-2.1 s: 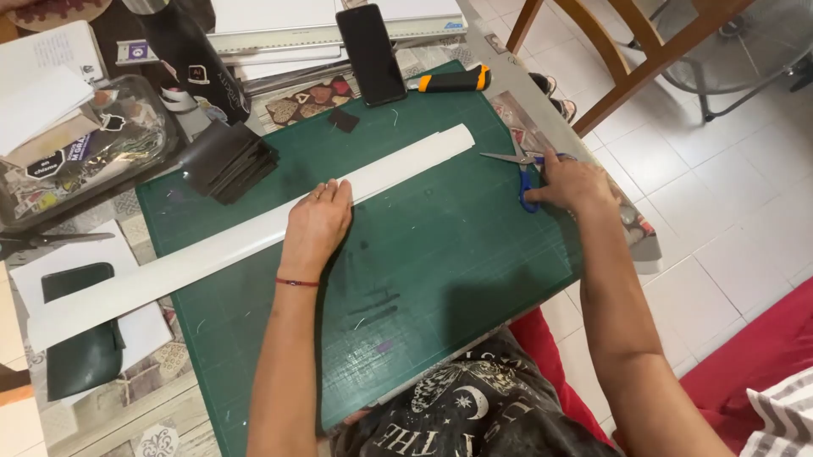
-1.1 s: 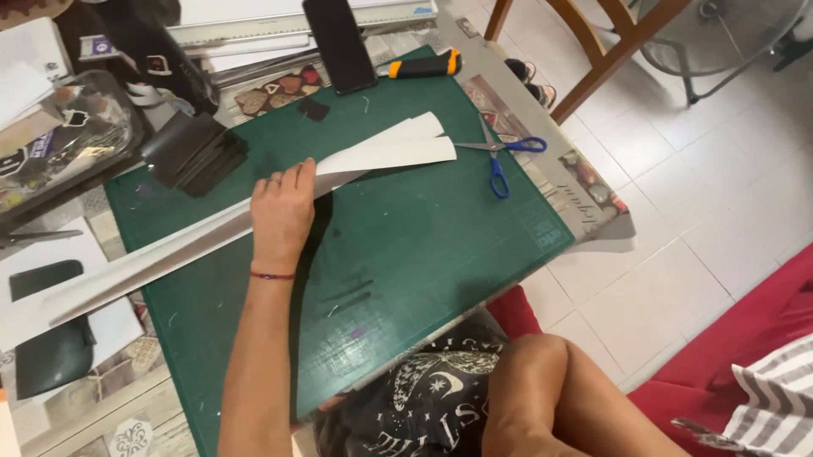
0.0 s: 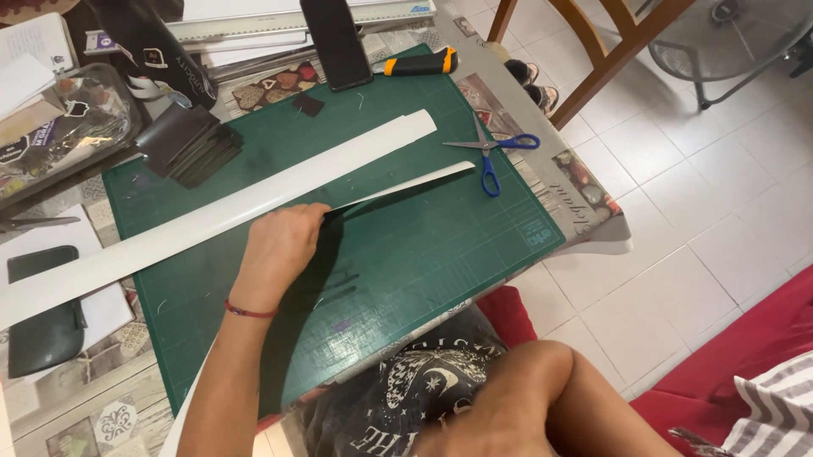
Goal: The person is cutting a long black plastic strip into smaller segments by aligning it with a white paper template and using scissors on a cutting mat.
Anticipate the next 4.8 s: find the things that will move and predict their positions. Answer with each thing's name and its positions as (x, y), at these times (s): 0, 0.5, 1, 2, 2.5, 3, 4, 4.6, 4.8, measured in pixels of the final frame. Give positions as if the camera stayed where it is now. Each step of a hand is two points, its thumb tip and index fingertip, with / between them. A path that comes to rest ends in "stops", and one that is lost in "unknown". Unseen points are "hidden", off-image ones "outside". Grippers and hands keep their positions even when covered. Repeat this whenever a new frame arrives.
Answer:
long black strip with white backing: (328, 211) (371, 226) (380, 193) (472, 225) (397, 244) (388, 251) (384, 247) (372, 252) (373, 249)
left hand: (317, 224)/(322, 219) (346, 240)/(352, 237) (345, 215)/(364, 183) (367, 276)/(372, 258) (327, 263)/(327, 253) (272, 273)/(261, 255) (313, 295)/(301, 275) (294, 287)/(289, 280) (279, 286)/(281, 278)
right hand: (410, 443)/(347, 421) (400, 223)/(394, 215) (419, 245)/(422, 216) (535, 185)/(551, 188) (464, 204)/(476, 172) (464, 210)/(473, 193) (464, 215)/(477, 213) (451, 235)/(456, 209) (452, 233)/(450, 200)

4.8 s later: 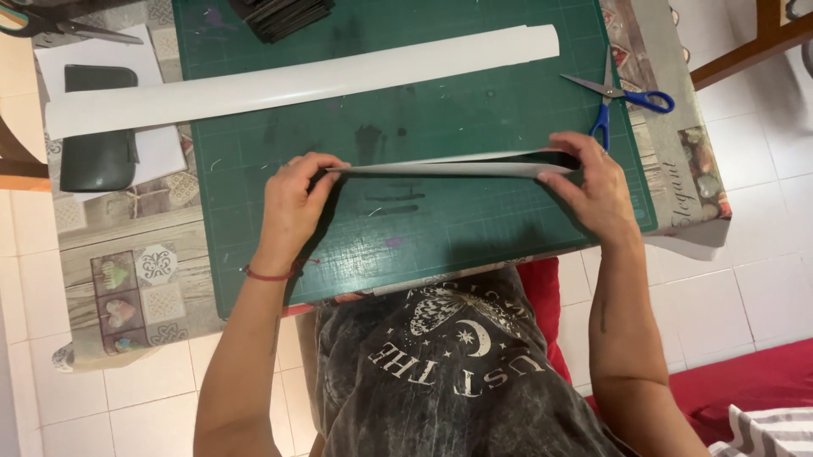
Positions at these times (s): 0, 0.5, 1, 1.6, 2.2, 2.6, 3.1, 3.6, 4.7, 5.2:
long black strip with white backing: (447, 168) (440, 163) (441, 160) (443, 163) (440, 161) (438, 161) (440, 157) (434, 157) (531, 158) (543, 153)
left hand: (338, 176)/(344, 168) (341, 171)/(339, 158) (336, 168)/(341, 160) (327, 166)/(335, 160) (323, 170)/(331, 164) (322, 171)/(329, 165) (321, 169)/(328, 162) (322, 170)/(326, 164) (377, 185)/(375, 176) (413, 186)/(414, 177)
right hand: (539, 177)/(552, 138) (538, 167)/(542, 154) (537, 160)/(561, 129) (529, 174)/(530, 148) (538, 160)/(544, 151) (542, 157)/(549, 153) (551, 145)/(551, 149) (543, 152)/(551, 149) (569, 172)/(585, 117) (593, 146)/(623, 106)

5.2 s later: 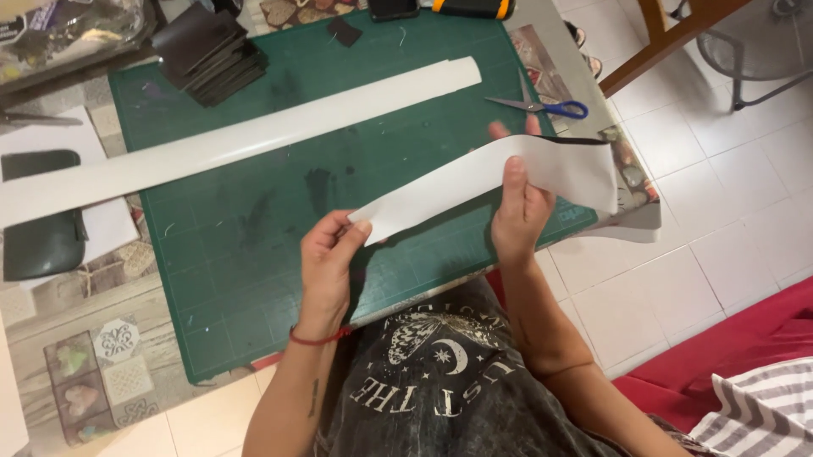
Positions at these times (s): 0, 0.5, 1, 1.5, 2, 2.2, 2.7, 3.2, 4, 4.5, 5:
long black strip with white backing: (476, 174) (422, 200) (424, 201) (389, 213) (387, 213) (386, 212) (400, 207) (398, 207) (401, 214) (436, 210) (413, 206)
left hand: (366, 222)/(366, 214) (378, 210)/(382, 196) (381, 220)/(386, 207) (366, 222)/(377, 210) (371, 231)/(375, 215) (367, 227)/(372, 217) (349, 228)/(357, 222) (345, 229)/(353, 222) (340, 230)/(348, 222) (430, 241)/(433, 177) (370, 217)/(373, 219)
right hand: (517, 162)/(535, 124) (421, 234)/(456, 153) (428, 203)/(462, 183) (402, 204)/(415, 197) (402, 206)/(415, 201) (402, 207)/(413, 202) (430, 207)/(434, 190) (439, 199)/(442, 194) (450, 206)/(451, 207) (445, 210)/(449, 210) (464, 197)/(463, 197)

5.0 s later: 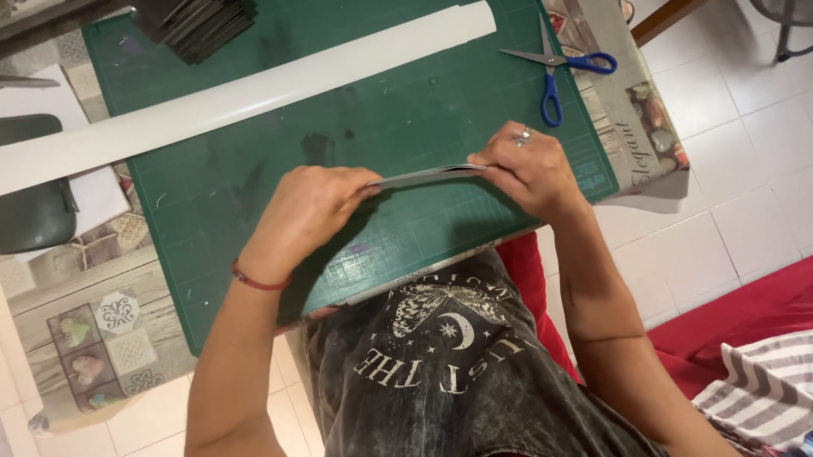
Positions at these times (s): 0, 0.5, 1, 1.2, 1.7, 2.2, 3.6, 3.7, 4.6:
long black strip with white backing: (419, 175) (405, 179) (426, 206) (422, 204) (431, 222) (458, 245) (407, 156) (408, 166) (399, 169)
left hand: (373, 189)/(377, 190) (354, 203)/(368, 197) (376, 230)/(388, 222) (374, 227)/(388, 216) (377, 238)/(397, 231) (395, 257)/(414, 254) (391, 162)/(399, 159) (386, 168)/(398, 165) (385, 168)/(394, 160)
right hand: (476, 164)/(475, 165) (461, 155)/(460, 153) (477, 172)/(484, 187) (480, 163)/(488, 178) (481, 181)/(503, 202) (516, 194)/(492, 188) (424, 192)/(417, 184) (436, 201)/(412, 191) (413, 173)/(419, 166)

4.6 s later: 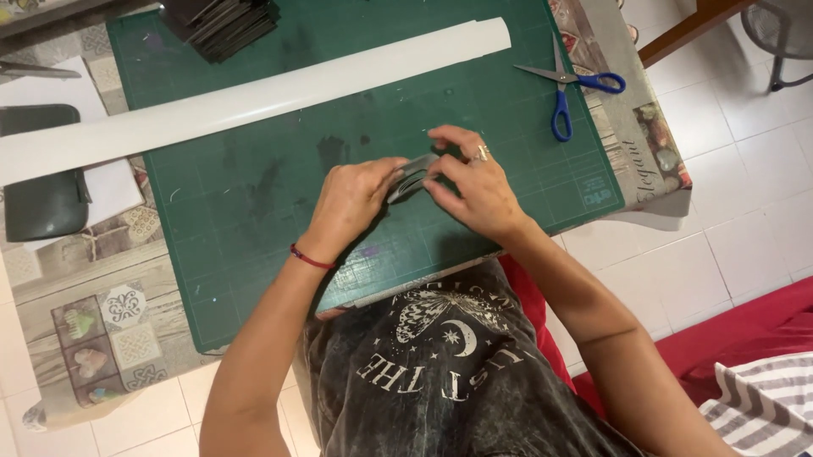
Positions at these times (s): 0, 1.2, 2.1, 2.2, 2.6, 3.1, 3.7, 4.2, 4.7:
long black strip with white backing: (412, 176) (401, 181) (402, 178) (402, 178) (402, 180) (403, 184) (395, 155) (378, 149) (376, 142)
left hand: (398, 174)/(407, 167) (382, 193)/(391, 182) (377, 186)/(383, 178) (377, 185)/(384, 178) (374, 183)/(381, 177) (372, 186)/(382, 183) (363, 157)/(373, 151) (372, 177)/(368, 139) (375, 174)/(349, 115)
right hand: (425, 181)/(431, 174) (417, 186)/(426, 183) (418, 181)/(426, 176) (419, 182)/(425, 173) (420, 183)/(434, 183) (423, 188)/(445, 197) (429, 151)/(430, 174) (391, 176)/(402, 125) (409, 150)/(466, 84)

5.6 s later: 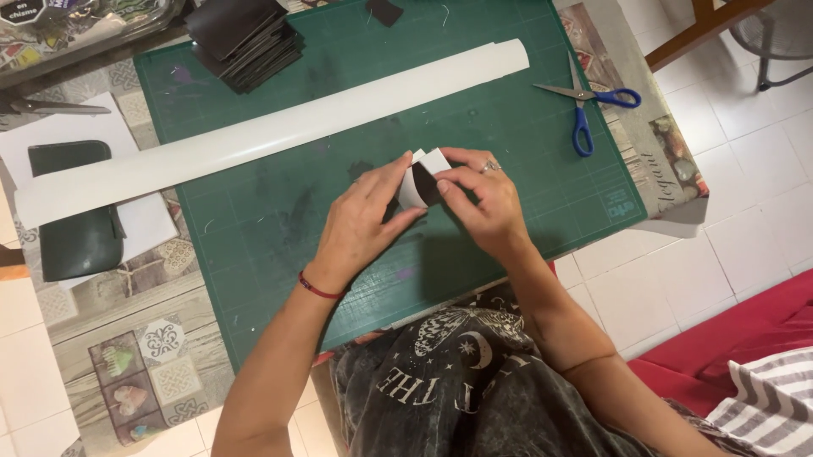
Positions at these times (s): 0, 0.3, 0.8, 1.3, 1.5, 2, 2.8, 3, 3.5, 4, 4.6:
blue-handled scissors: (583, 96) (583, 96) (583, 96) (583, 96) (583, 96) (589, 103) (613, 144) (623, 147) (536, 219) (523, 201) (522, 202)
long black strip with white backing: (423, 179) (421, 182) (351, 219) (388, 208) (340, 223) (332, 221) stops
left hand: (422, 210)/(410, 154) (398, 208)/(373, 147) (128, 310)/(95, 272) (477, 184)/(457, 108) (479, 179)/(491, 161) (469, 163)/(491, 134) (477, 152)/(489, 129) (485, 145)/(495, 123) (474, 149)/(489, 118) (477, 156)/(496, 126) (480, 156)/(501, 122)
right hand: (443, 184)/(434, 180) (513, 147)/(502, 153) (572, 129)/(562, 137) (564, 131)/(554, 133) (574, 140)/(571, 140) (593, 138)/(605, 111) (624, 171)/(633, 149) (626, 164)/(642, 144) (531, 254)/(531, 236) (517, 230)/(515, 218) (515, 232)/(517, 226)

